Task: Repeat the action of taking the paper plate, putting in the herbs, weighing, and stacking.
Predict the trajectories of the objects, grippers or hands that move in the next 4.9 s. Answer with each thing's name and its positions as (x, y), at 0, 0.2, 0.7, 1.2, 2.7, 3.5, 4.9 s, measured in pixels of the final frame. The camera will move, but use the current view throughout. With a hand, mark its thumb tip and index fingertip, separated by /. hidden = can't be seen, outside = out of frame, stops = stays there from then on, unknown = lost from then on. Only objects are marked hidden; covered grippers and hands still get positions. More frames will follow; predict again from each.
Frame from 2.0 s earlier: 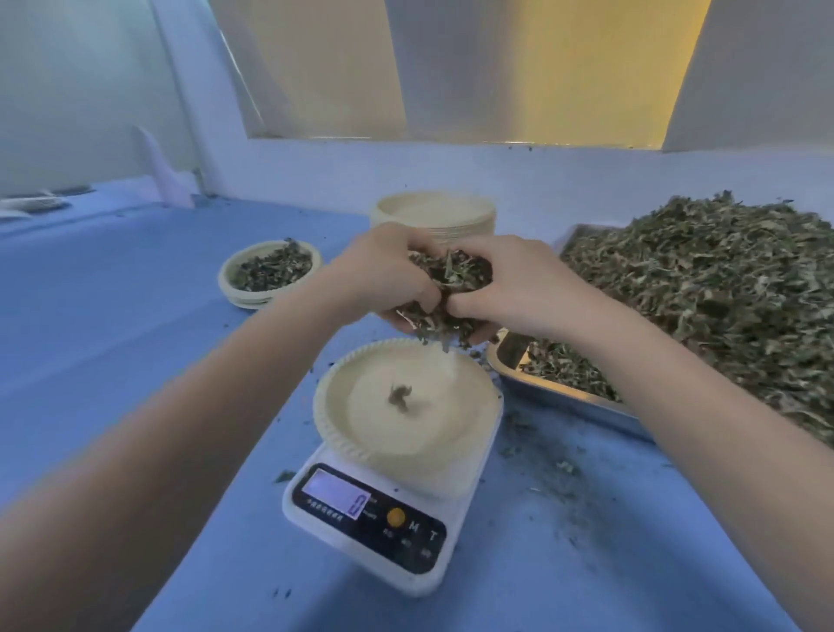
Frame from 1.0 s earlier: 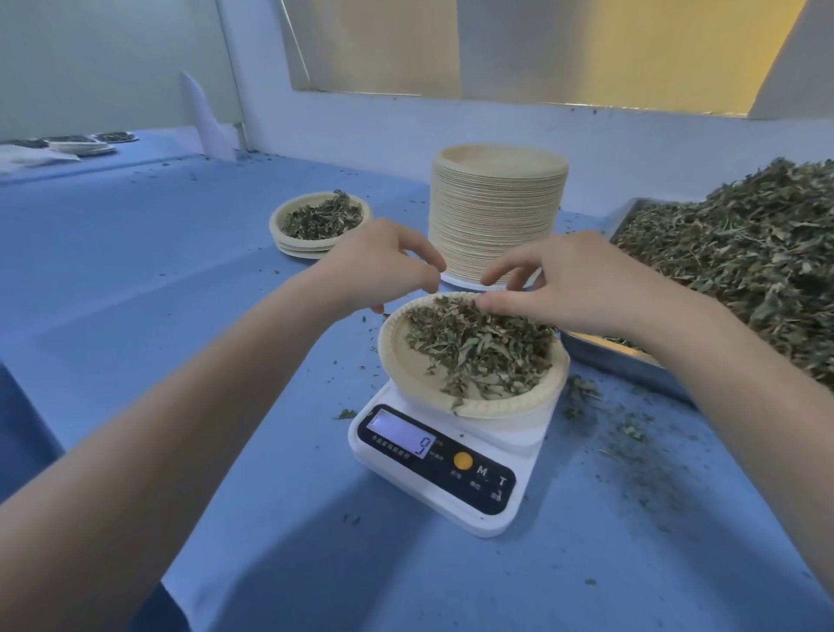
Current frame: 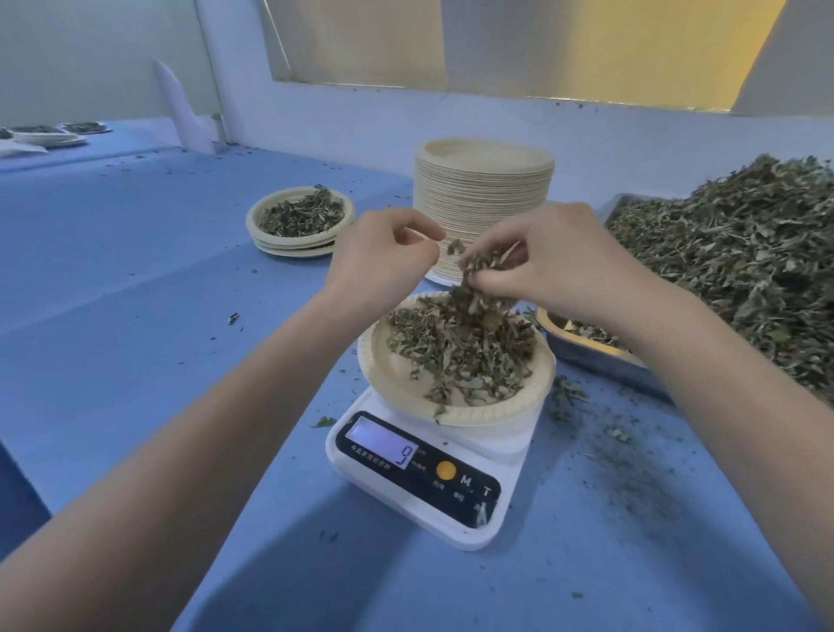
pinch of dried herbs: (480, 283) (486, 259) (481, 257) (596, 233) hidden hidden hidden
left hand: (427, 244)/(451, 235) (441, 230)/(466, 225) (446, 239)/(468, 239) (517, 230)/(551, 227) (412, 252)/(449, 243) (393, 266)/(434, 252) (418, 275)/(440, 265)
right hand: (469, 277)/(453, 261) (470, 255)/(459, 233) (467, 258)/(458, 236) (580, 230)/(570, 206) (443, 293)/(432, 286) (444, 281)/(437, 264) (486, 276)/(470, 276)

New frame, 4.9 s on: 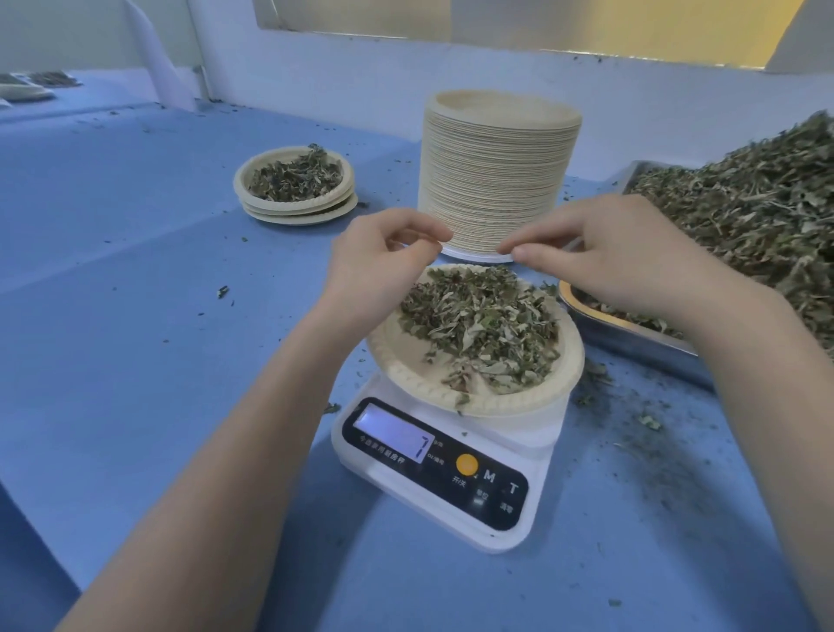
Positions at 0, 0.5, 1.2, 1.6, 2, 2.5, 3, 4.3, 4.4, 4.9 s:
beige paper plate: (476, 340) (476, 340) (476, 340) (472, 342) (384, 247) (285, 154) (302, 185) (288, 169) stops
beige paper plate: (503, 111) (503, 111) (503, 111) (503, 111) (503, 111) (503, 111) (503, 111) (491, 105) (500, 105) (537, 18)
handful of dried herbs: (480, 326) (480, 326) (480, 326) (478, 327) (389, 232) (281, 143) (300, 177) (286, 163) stops
left hand: (431, 245)/(458, 233) (431, 252)/(456, 241) (425, 252)/(451, 239) (445, 260)/(443, 262) (343, 177)/(359, 185) (213, 150)/(214, 125) (244, 187)/(247, 168) (454, 116)/(421, 94) (447, 123)/(427, 110) (446, 34)/(454, 8)
right hand: (510, 247)/(490, 247) (468, 274)/(453, 245) (454, 280)/(442, 239) (554, 434)/(483, 253) (446, 312)/(413, 163) (340, 149)/(330, 147) (354, 173)/(351, 171) (532, 107)/(528, 99) (555, 122)/(556, 118) (601, 65)/(595, 60)

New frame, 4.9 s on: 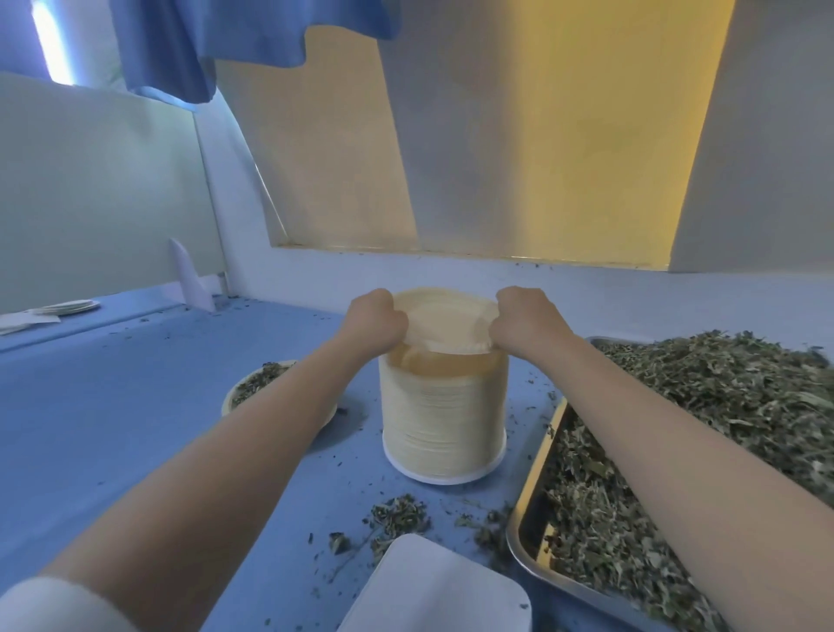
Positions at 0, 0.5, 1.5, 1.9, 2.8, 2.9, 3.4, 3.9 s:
beige paper plate: (444, 322) (403, 466) (429, 585) (426, 602) stops
left hand: (385, 319)/(385, 313) (290, 447)/(291, 449) (349, 537)/(340, 509) (382, 521)/(359, 465) (374, 521)/(377, 475) (367, 524)/(367, 480) (361, 531)/(363, 489) (492, 535)/(520, 521)
right hand: (510, 328)/(503, 329) (528, 409)/(504, 398) (450, 530)/(449, 492) (439, 512)/(419, 495) outside/(378, 575) outside/(372, 576) outside/(359, 598) (491, 591)/(477, 522)

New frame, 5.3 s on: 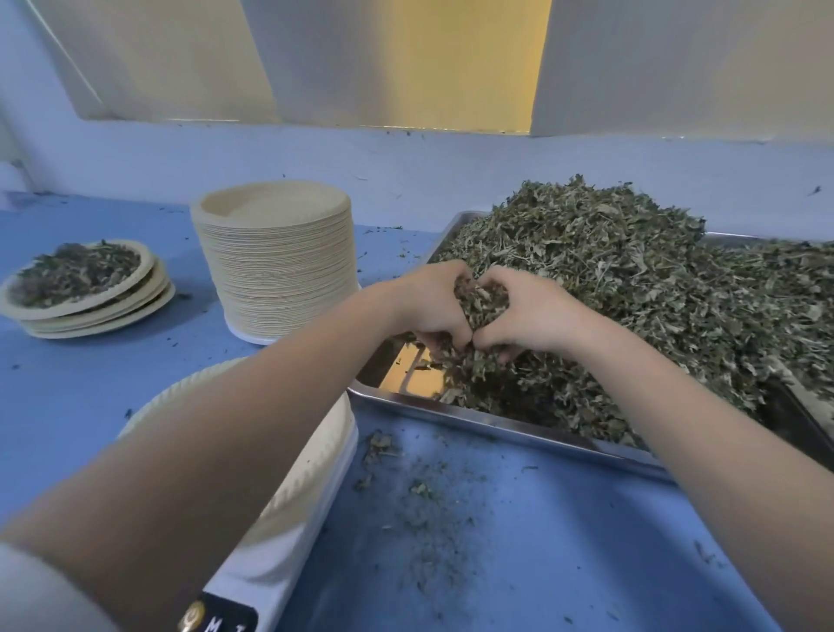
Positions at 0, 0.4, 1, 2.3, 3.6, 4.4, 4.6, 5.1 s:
handful of dried herbs: (478, 313) (473, 303) (260, 418) (235, 439) stops
clump of dried herbs: hidden hidden hidden (202, 415) (265, 303) hidden hidden hidden
pinch of dried herbs: hidden hidden hidden hidden hidden hidden (267, 385) (242, 336)
left hand: (463, 346)/(479, 288) (453, 332)/(474, 281) (224, 422)/(267, 325) (157, 349)/(175, 329) (240, 262)/(270, 269) (234, 327)/(279, 308) (201, 329)/(241, 311) (188, 332)/(223, 314)
right hand: (473, 344)/(466, 285) (466, 324)/(458, 264) (227, 419)/(229, 339) (144, 461)/(174, 389) (258, 290)/(241, 274) (223, 439)/(230, 398) (240, 408)/(226, 388) (216, 326)/(204, 296)

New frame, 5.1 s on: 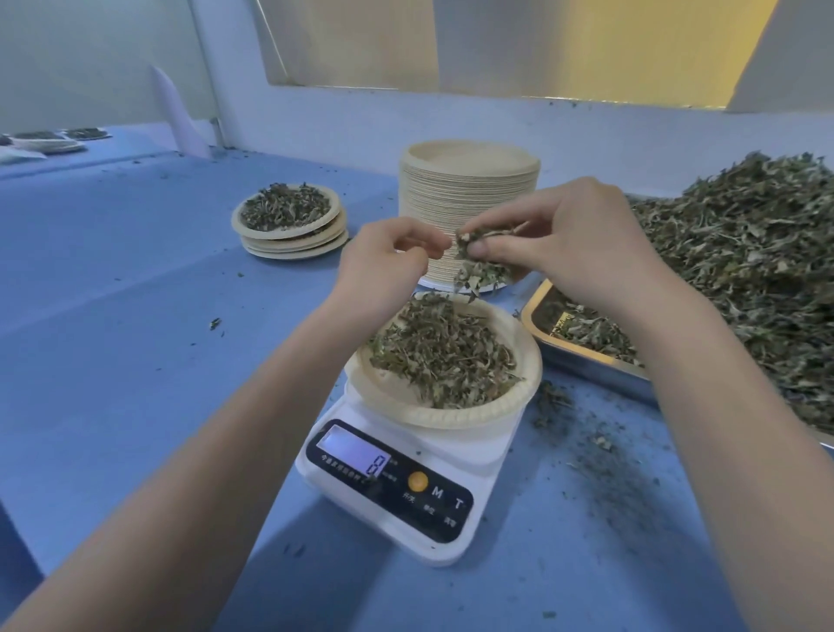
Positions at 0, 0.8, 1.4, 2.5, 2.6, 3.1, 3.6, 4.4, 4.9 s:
pinch of dried herbs: (481, 261) (467, 259) (485, 234) (465, 247) (464, 248) (459, 242) (453, 268) (550, 219) hidden
left hand: (412, 257)/(452, 243) (453, 234)/(472, 244) (456, 309)/(472, 292) (447, 261)/(463, 248) (435, 249)/(460, 244) (428, 239)/(455, 239) (419, 237)/(446, 244) (549, 178)/(556, 183) (590, 258)/(609, 237)
right hand: (462, 248)/(456, 221) (476, 244)/(458, 231) (490, 230)/(487, 220) (473, 250)/(467, 233) (471, 250)/(466, 235) (464, 241)/(461, 229) (446, 186)/(435, 254) (557, 201)/(547, 182) (603, 264)/(591, 248)

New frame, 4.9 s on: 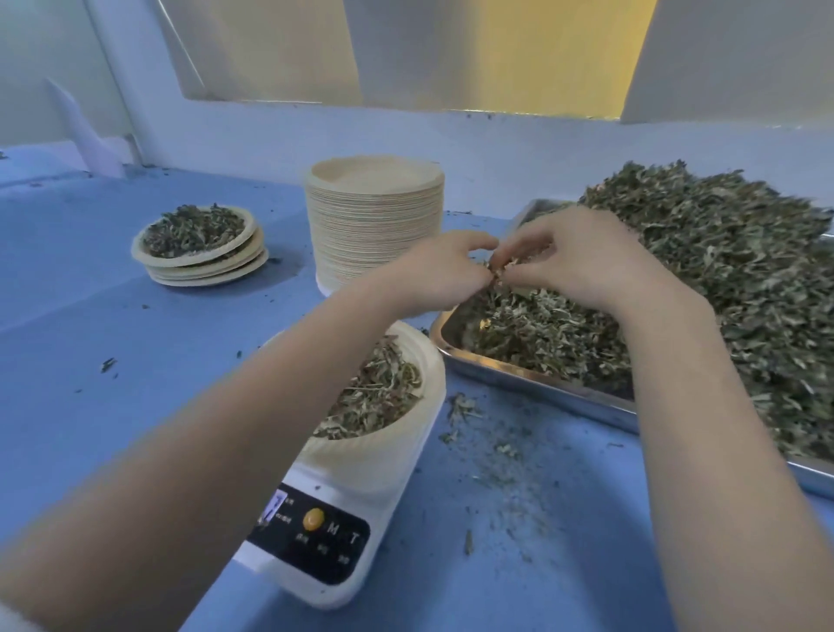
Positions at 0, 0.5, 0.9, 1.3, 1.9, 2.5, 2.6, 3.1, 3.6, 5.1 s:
beige paper plate: (371, 394) (355, 377) (317, 337) (182, 219) (228, 239) (216, 229) (209, 224) (198, 226) stops
beige paper plate: (374, 176) (374, 176) (374, 176) (374, 176) (374, 176) (374, 176) (374, 176) (374, 176) (378, 173) (339, 392)
handful of dried herbs: (373, 388) (354, 370) (311, 329) (176, 212) (226, 235) (216, 227) (212, 223) (196, 221) stops
left hand: (487, 270)/(506, 248) (297, 311)/(318, 286) (232, 281)/(243, 267) (93, 184)/(96, 167) (163, 218)/(173, 232) (156, 193)/(141, 180) (152, 179)/(140, 163) (309, 137)/(302, 129) (315, 173)/(286, 128) (270, 338)/(246, 287)
right hand: (497, 276)/(484, 261) (415, 471)/(371, 310) (336, 426)/(325, 276) (200, 264)/(206, 183) (247, 249)/(255, 229) (246, 224)/(259, 195) (240, 213)/(254, 182) (341, 138)/(346, 121) (428, 184)/(423, 178) (395, 342)/(385, 284)

